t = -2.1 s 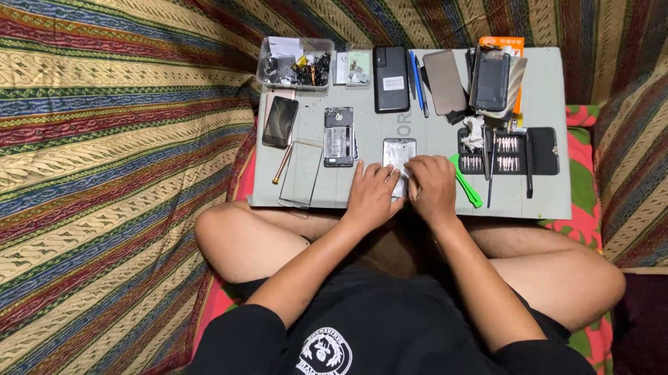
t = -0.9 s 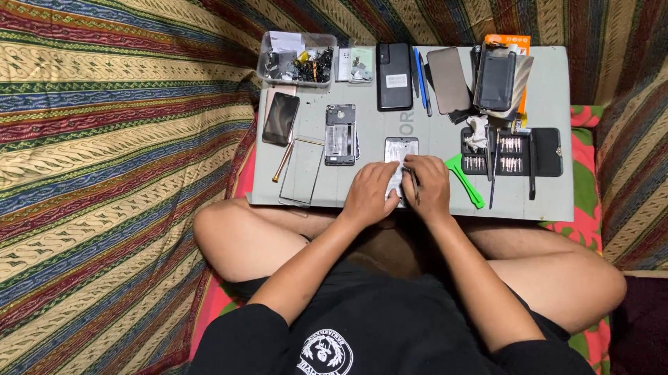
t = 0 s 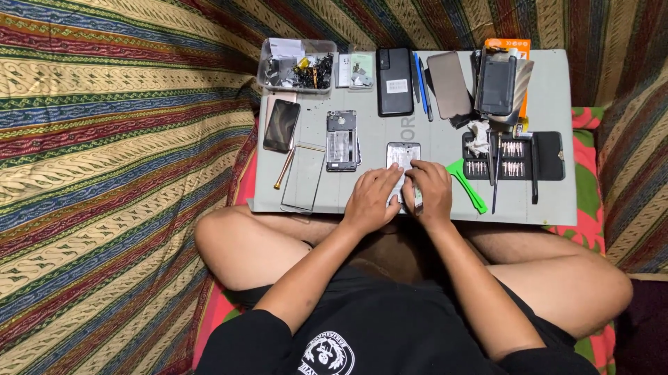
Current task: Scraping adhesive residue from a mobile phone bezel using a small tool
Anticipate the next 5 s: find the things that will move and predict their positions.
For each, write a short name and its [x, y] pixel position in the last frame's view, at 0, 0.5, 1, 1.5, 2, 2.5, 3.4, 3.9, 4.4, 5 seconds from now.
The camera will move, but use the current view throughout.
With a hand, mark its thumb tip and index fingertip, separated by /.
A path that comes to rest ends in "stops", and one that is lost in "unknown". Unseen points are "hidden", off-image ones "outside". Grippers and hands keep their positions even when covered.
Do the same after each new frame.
small flat metal scraper: [415, 191] [416, 192] [416, 191] [414, 188] [418, 179] [416, 166] [412, 167] [406, 170] hidden hidden
right hand: [408, 177]/[406, 175] [409, 177]/[406, 175] [409, 176]/[406, 175] [402, 177]/[405, 173] [406, 169]/[410, 165] [418, 189]/[431, 142] [412, 173]/[411, 161] [411, 176]/[407, 167] [406, 174]/[402, 176] [406, 176]/[399, 173]

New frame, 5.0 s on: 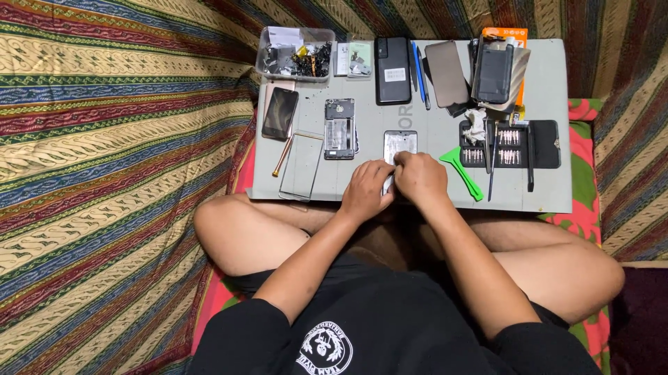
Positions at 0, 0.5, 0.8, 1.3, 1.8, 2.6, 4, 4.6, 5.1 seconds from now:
right hand: [405, 167]/[398, 164] [402, 172]/[398, 167] [404, 162]/[398, 158] [402, 167]/[398, 161] [400, 167]/[397, 161] [401, 157]/[397, 152] [403, 154]/[398, 149] [398, 164]/[396, 157] [399, 162]/[398, 155]

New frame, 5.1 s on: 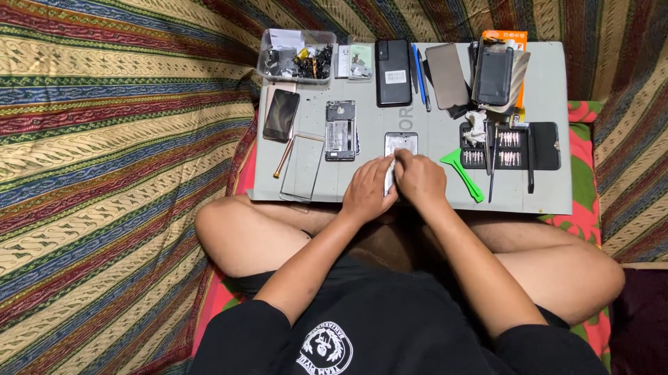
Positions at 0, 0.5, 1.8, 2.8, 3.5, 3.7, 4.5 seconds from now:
right hand: [400, 162]/[398, 156] [404, 154]/[401, 147] [402, 151]/[399, 146] [405, 152]/[400, 150] [409, 149]/[402, 146] [402, 157]/[397, 154] [404, 154]/[397, 150]

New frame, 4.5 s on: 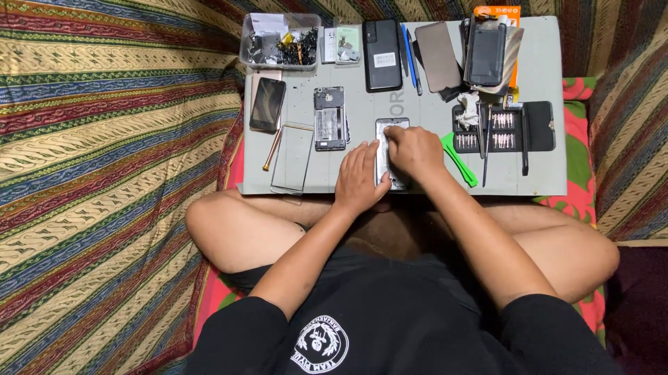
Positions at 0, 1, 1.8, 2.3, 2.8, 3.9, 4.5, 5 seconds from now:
small flat metal scraper: hidden [399, 137] [390, 139] [389, 139] [388, 138] [422, 148] [417, 151] [420, 144]
left hand: [386, 173]/[377, 141] [386, 173]/[376, 142] [383, 176]/[377, 141] [384, 177]/[379, 143] [386, 176]/[382, 147] [399, 159]/[383, 149] [397, 159]/[385, 138] [394, 150]/[387, 128]
right hand: [396, 141]/[389, 137] [404, 141]/[406, 137] [397, 141]/[399, 136] [394, 142]/[397, 138] [393, 142]/[396, 140] [417, 158]/[421, 141] [414, 161]/[418, 144] [417, 157]/[424, 136]

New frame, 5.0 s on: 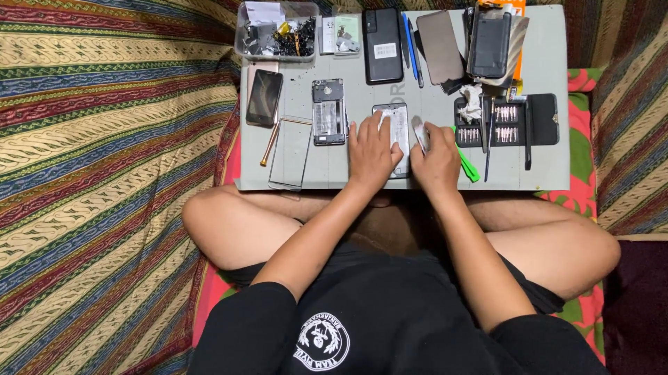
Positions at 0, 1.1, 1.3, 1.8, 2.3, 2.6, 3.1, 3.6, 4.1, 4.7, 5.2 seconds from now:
crumpled white tissue: [471, 102] [393, 112] [380, 109] [380, 127] [382, 132] [377, 109] [379, 109] hidden hidden [376, 107] [411, 84]
left hand: [394, 142]/[386, 119] [389, 165]/[376, 135] [389, 166]/[376, 136] [385, 167]/[376, 135] [388, 165]/[376, 136] [389, 164]/[375, 135] [398, 180]/[378, 138] stops
right hand: [418, 148]/[425, 127] [394, 121]/[395, 117] [383, 113]/[381, 114] [382, 134]/[383, 136] [388, 132]/[389, 131] [382, 108]/[383, 109] [384, 112]/[382, 116] [388, 132]/[385, 137] [383, 116]/[379, 121] [383, 112]/[378, 114] [427, 92]/[429, 76]

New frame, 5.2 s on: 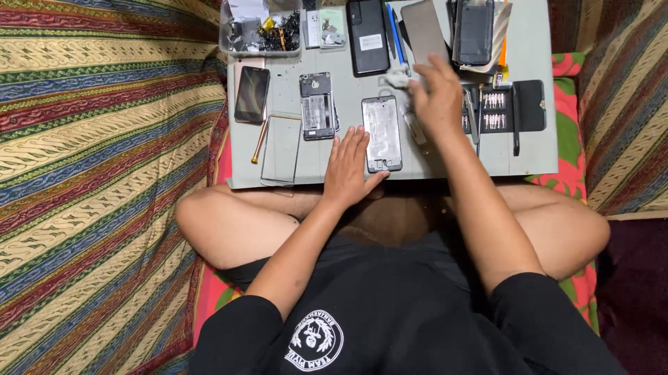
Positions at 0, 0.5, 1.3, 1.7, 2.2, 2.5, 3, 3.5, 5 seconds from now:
curved metal tweezers: [472, 115] [472, 115] [472, 109] [478, 101] [411, 131] [401, 135] [401, 140] [389, 149] [400, 144]
right hand: [415, 85]/[417, 70] [468, 117]/[474, 110] [470, 124]/[477, 116] [481, 111]/[482, 107] [399, 147]/[403, 123] [399, 141]/[395, 128] [392, 146]/[393, 135] [386, 150]/[382, 146] [397, 145]/[396, 144]

